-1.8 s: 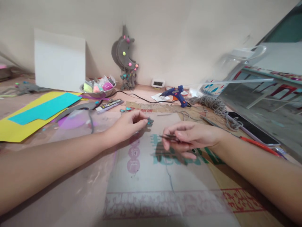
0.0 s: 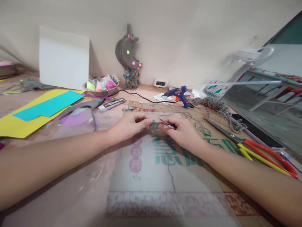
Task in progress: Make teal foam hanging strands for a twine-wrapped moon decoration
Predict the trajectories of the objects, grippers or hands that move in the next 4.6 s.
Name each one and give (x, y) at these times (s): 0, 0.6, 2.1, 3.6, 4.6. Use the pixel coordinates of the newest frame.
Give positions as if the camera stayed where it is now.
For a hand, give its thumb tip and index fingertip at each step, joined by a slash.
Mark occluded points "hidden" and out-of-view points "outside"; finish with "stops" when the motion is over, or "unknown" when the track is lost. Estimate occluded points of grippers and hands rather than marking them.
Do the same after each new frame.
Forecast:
small metal thread snips: (168, 124) (167, 125) (157, 118) stops
small twine-wrapped teal foam ornament: (155, 125) (154, 127) (154, 124) (163, 117) (165, 116)
left hand: (154, 121)/(151, 128) (153, 121)/(151, 130) (154, 122)/(151, 124) (154, 128)/(154, 132) (160, 135)/(158, 127)
right hand: (159, 126)/(162, 131) (158, 128)/(159, 131) (165, 116)/(166, 104) (165, 116)/(162, 113) (170, 115)/(171, 117)

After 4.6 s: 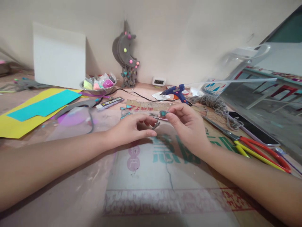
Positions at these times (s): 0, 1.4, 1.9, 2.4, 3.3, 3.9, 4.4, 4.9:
small twine-wrapped teal foam ornament: (163, 114) (161, 113) (160, 116) (160, 117) (159, 119) (160, 118) (160, 117) (155, 129)
left hand: (157, 133)/(156, 126) (154, 127)/(156, 128) (154, 128)/(156, 129) (154, 133)/(153, 136) (155, 133)/(156, 135) (154, 135)/(156, 135) (155, 136)/(155, 136) (154, 128)/(153, 131)
right hand: (168, 114)/(169, 115) (167, 112)/(169, 114) (165, 116)/(166, 117) (164, 116)/(165, 117) (163, 118)/(164, 119) (164, 117)/(165, 119) (164, 115)/(166, 117) (168, 107)/(162, 111)

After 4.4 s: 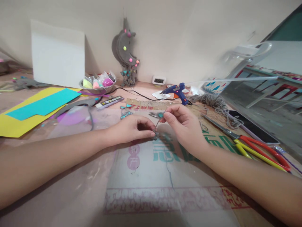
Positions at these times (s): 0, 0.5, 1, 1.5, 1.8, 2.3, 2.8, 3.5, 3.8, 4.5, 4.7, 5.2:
small metal thread snips: (154, 115) (154, 115) (158, 115) (161, 114) (162, 114) (163, 114) (159, 118) (160, 117) (160, 117) stops
small twine-wrapped teal foam ornament: (160, 115) (155, 128) (153, 123) (150, 117) stops
left hand: (155, 134)/(155, 134) (154, 127)/(154, 129) (153, 121)/(152, 124) (151, 117)/(150, 118) (152, 116)/(149, 118) (152, 116)/(149, 118) (151, 116)/(149, 119) (151, 117)/(149, 119) (152, 116)/(150, 119) (151, 116)/(149, 118) stops
right hand: (164, 113)/(166, 116) (168, 105)/(162, 110) (163, 117)/(162, 116) (165, 117)/(158, 111) (166, 118)/(158, 113) (164, 118)/(158, 111) (161, 121)/(155, 114) (162, 120)/(157, 115) (162, 120)/(157, 116) (162, 120)/(158, 116) (161, 121)/(157, 117) (161, 121)/(156, 117)

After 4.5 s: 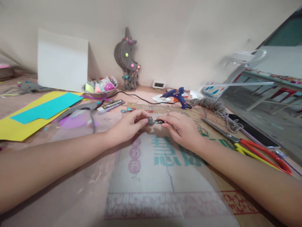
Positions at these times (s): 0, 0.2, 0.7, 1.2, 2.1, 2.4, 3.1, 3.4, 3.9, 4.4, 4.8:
small metal thread snips: (160, 122) (159, 122) (159, 123) (163, 118) (168, 125) (169, 125) (169, 125) (169, 128) (164, 119) (158, 122) (158, 122)
small twine-wrapped teal foam ornament: (151, 121) (151, 122) (152, 122) (151, 122) (155, 128) (155, 128) (152, 122) (154, 124) (151, 121) stops
left hand: (151, 120)/(150, 122) (151, 120)/(150, 122) (150, 122)/(150, 123) (152, 120)/(149, 122) (151, 128)/(152, 130) (152, 129)/(152, 130) (152, 120)/(148, 124) (152, 124)/(153, 119) (151, 121)/(149, 128) stops
right hand: (163, 124)/(158, 120) (162, 125)/(157, 121) (161, 125)/(156, 121) (165, 121)/(160, 116) (160, 128)/(156, 124) (163, 125)/(159, 124) (160, 124)/(158, 127) (159, 128)/(156, 128) (165, 122)/(158, 115) (161, 124)/(156, 119) (162, 125)/(156, 120)

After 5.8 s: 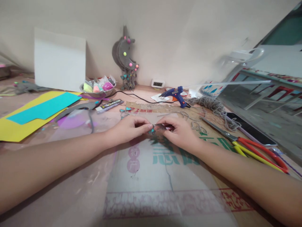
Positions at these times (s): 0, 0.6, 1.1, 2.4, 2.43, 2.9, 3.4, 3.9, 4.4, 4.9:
small metal thread snips: (166, 127) (167, 123) (158, 122) stops
small twine-wrapped teal foam ornament: (152, 129) (154, 123) (151, 124) (151, 123) (151, 123) (150, 121) stops
left hand: (153, 126)/(149, 134) (152, 122)/(148, 130) (149, 122)/(145, 129) (150, 121)/(145, 129) (150, 121)/(145, 129) (148, 121)/(144, 128) (148, 122)/(145, 128) (148, 121)/(144, 127) stops
right hand: (158, 128)/(156, 129) (158, 123)/(159, 125) (161, 124)/(157, 120) stops

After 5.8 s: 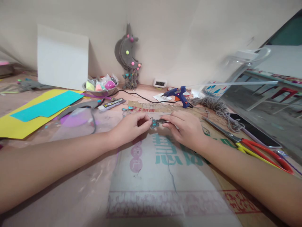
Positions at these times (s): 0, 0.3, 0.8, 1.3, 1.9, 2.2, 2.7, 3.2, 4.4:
small metal thread snips: (162, 121) (161, 121) (161, 122) (162, 120) (169, 121) (170, 122) (169, 122) (168, 124) (161, 125)
left hand: (151, 122)/(148, 129) (151, 123)/(149, 129) (151, 124)/(149, 129) (151, 123)/(149, 129) (152, 123)/(150, 129) (153, 121)/(150, 131) (155, 126)/(154, 131) (155, 127)/(151, 132) (153, 125)/(150, 131)
right hand: (164, 124)/(162, 119) (163, 124)/(161, 119) (163, 125)/(161, 120) (165, 123)/(162, 118) (160, 122)/(161, 127) (160, 123)/(162, 129) (159, 124)/(163, 131) (158, 125)/(161, 131) (164, 127)/(163, 123)

